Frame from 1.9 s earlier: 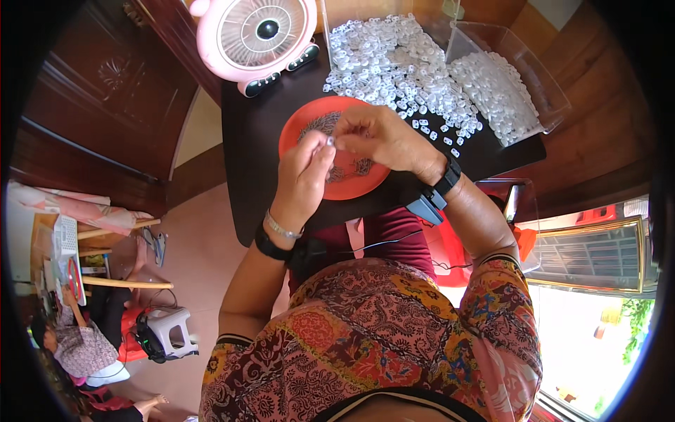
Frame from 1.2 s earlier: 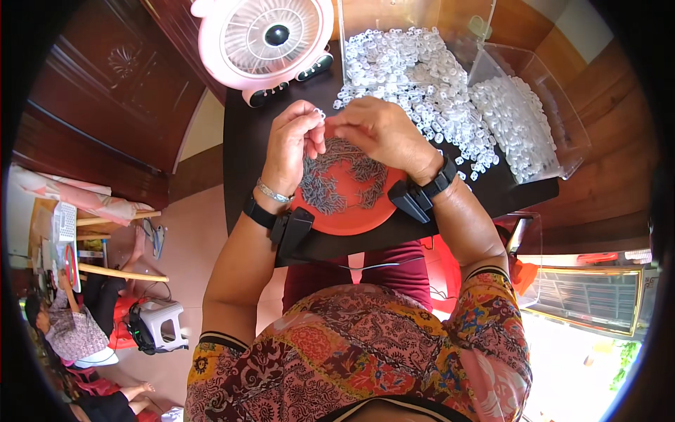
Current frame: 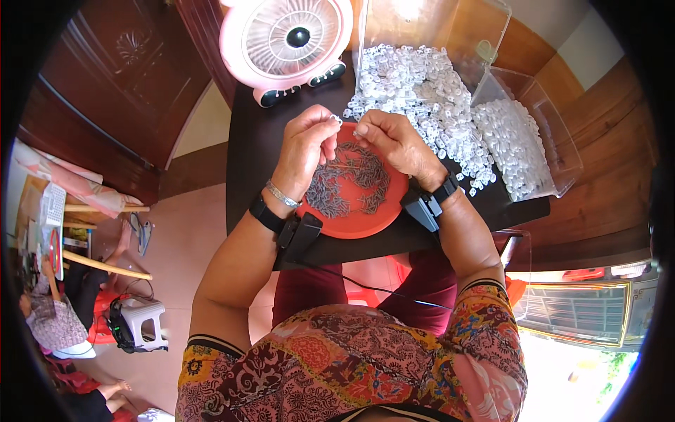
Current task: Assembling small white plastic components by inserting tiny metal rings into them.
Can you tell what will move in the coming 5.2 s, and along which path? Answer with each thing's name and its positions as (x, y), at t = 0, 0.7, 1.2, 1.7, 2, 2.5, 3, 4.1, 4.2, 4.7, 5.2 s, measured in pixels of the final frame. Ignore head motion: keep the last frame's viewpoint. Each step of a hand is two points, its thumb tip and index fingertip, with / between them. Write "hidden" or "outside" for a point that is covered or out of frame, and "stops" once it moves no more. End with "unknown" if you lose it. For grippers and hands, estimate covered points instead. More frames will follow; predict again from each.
small white plastic piece: (336, 119) (353, 140) (357, 145) (347, 137) (343, 135) (347, 136) (345, 135) (338, 128) (345, 137) (339, 135) (348, 137)
left hand: (334, 120)/(337, 132) (351, 140)/(350, 148) (353, 144)/(349, 148) (341, 136)/(345, 146) (337, 131)/(343, 140) (340, 133)/(343, 144) (337, 131)/(341, 141) (332, 128)/(335, 139) (340, 132)/(342, 143) (332, 130)/(337, 142) (348, 137)/(345, 148)
right hand: (359, 130)/(364, 139) (355, 134)/(359, 141) (357, 131)/(361, 140) (355, 136)/(356, 142) (353, 137)/(349, 140) (356, 141)/(354, 138) (355, 143)/(358, 141) (359, 137)/(359, 135) (358, 136)/(359, 137) (356, 136)/(356, 134) (365, 136)/(364, 135)

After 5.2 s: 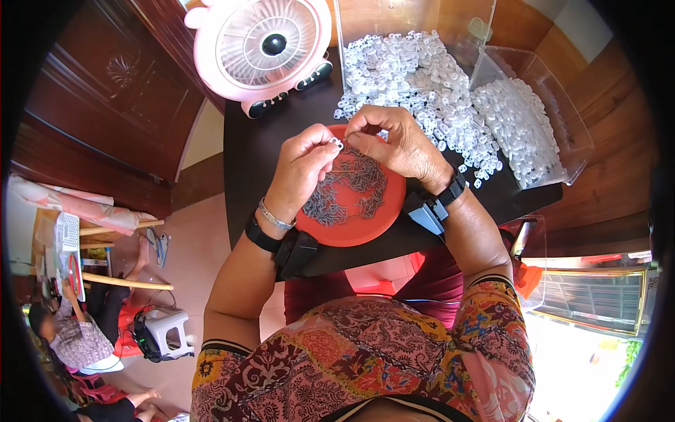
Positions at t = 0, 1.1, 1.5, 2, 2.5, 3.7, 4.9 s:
small white plastic piece: hidden hidden hidden (418, 103) (340, 129) (334, 131) (338, 145)
right hand: (354, 141)/(353, 139) (353, 146)/(356, 145) (396, 97)/(397, 99) (417, 104)/(419, 102) (349, 128)/(344, 124) (343, 138)/(340, 130) (336, 156)/(333, 140)

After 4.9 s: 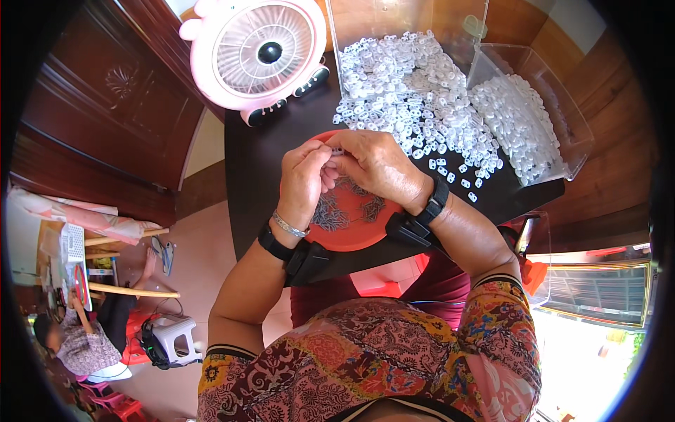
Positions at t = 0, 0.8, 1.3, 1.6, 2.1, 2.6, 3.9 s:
left hand: (323, 146)/(338, 156) (319, 145)/(339, 153) (320, 148)/(338, 161) (318, 145)/(337, 157) (320, 144)/(330, 152) (323, 150)/(339, 158) (315, 134)/(321, 146)
right hand: (335, 162)/(332, 147) (333, 164)/(339, 145) (333, 166)/(335, 151) (337, 168)/(335, 156) (332, 162)/(329, 140) (335, 166)/(335, 151) (377, 195)/(371, 181)

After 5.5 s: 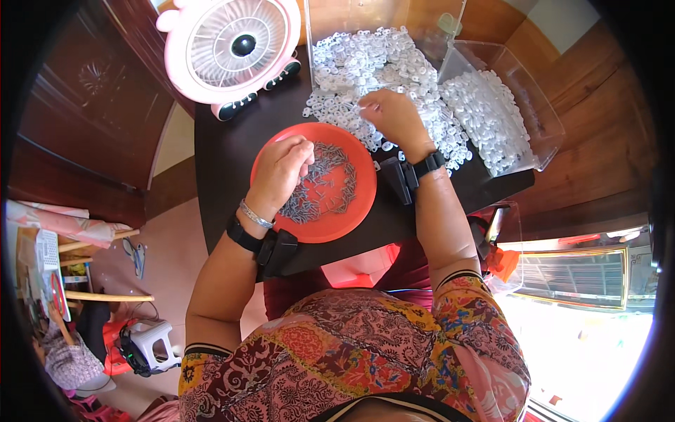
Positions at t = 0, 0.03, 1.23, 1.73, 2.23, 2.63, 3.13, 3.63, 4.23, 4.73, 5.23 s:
small white plastic piece: (359, 111) (359, 111) (308, 139) (290, 133) (296, 133) (307, 144) (319, 151) (294, 135) stops
left hand: (311, 147)/(310, 166) (311, 146)/(310, 165) (310, 143)/(319, 149) (286, 132)/(291, 150) (292, 134)/(296, 151) (303, 143)/(303, 159) (316, 153)/(321, 164) (290, 136)/(296, 151) (285, 131)/(291, 146) (287, 131)/(292, 147) (291, 134)/(294, 148)
right hand: (362, 109)/(364, 104) (362, 111)/(363, 105) (318, 141)/(314, 134) (324, 178)/(316, 167) (316, 152)/(312, 148) (319, 134)/(317, 135) (317, 134)/(312, 131) (319, 145)/(316, 140) (327, 171)/(322, 167) (325, 176)/(321, 172) (321, 171)/(320, 165)

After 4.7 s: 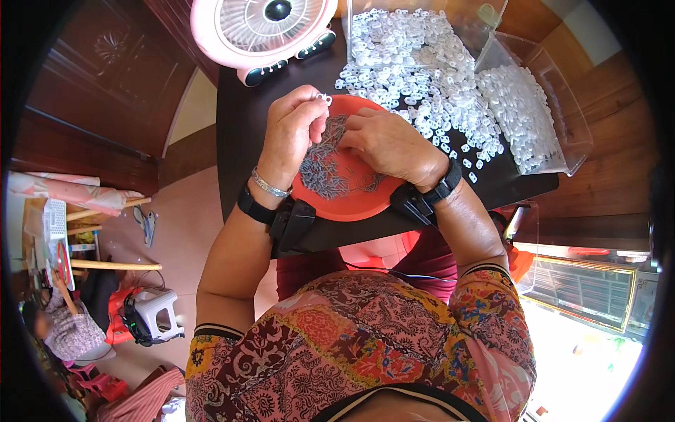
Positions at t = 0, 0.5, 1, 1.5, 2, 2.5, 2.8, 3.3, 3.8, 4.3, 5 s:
small white plastic piece: (325, 99) (326, 101) (339, 113) (345, 118) (346, 120) (345, 121) (341, 124) (337, 113) (343, 110) (344, 115) (343, 121)
small white plastic piece: hidden hidden hidden hidden hidden hidden hidden hidden (384, 80) (346, 106) (351, 107)
left hand: (321, 100)/(325, 117) (324, 103)/(326, 118) (334, 112)/(337, 126) (343, 118)/(342, 132) (343, 120)/(342, 135) (343, 123)/(342, 137) (342, 126)/(338, 141) (333, 111)/(331, 128) (340, 109)/(340, 126) (337, 114)/(343, 129) (338, 119)/(337, 137)
right hand: (355, 151)/(351, 147) (351, 146)/(351, 140) (358, 103)/(350, 101) (354, 103)/(351, 111) (352, 107)/(352, 117) (350, 110)/(351, 118) (345, 116)/(348, 124) (398, 79)/(399, 81) (390, 80)/(386, 75) (357, 105)/(350, 102) (359, 105)/(352, 101)

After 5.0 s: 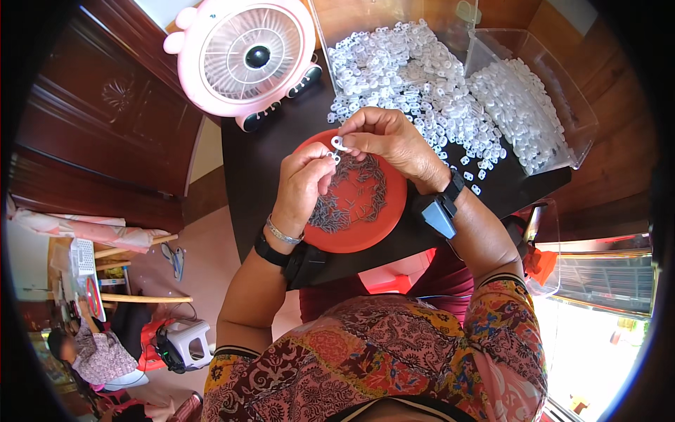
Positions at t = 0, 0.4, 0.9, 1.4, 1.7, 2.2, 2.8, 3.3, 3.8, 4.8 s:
small white plastic piece: (334, 158) (335, 156) (334, 151) (332, 150) (331, 151) (333, 152) (336, 158) (344, 126) hidden hidden
small white plastic piece: (340, 143) (332, 148) (335, 149) (333, 148) (332, 150) (334, 150) (337, 156) (344, 124) hidden hidden
left hand: (329, 157)/(332, 174) (331, 158)/(332, 174) (328, 151)/(340, 158) (324, 151)/(336, 158) (324, 150)/(329, 165) (325, 149)/(331, 164) (324, 152)/(324, 178) (316, 149)/(325, 166) (314, 142)/(321, 158) (318, 144)/(324, 160)
right hand: (346, 141)/(340, 137) (341, 148)/(339, 144) (339, 168)/(331, 149) (333, 165)/(326, 149) (334, 164)/(324, 147) (332, 169)/(328, 145) (332, 176)/(331, 155) (347, 139)/(348, 123) (411, 77)/(408, 70) (396, 124)/(392, 122)

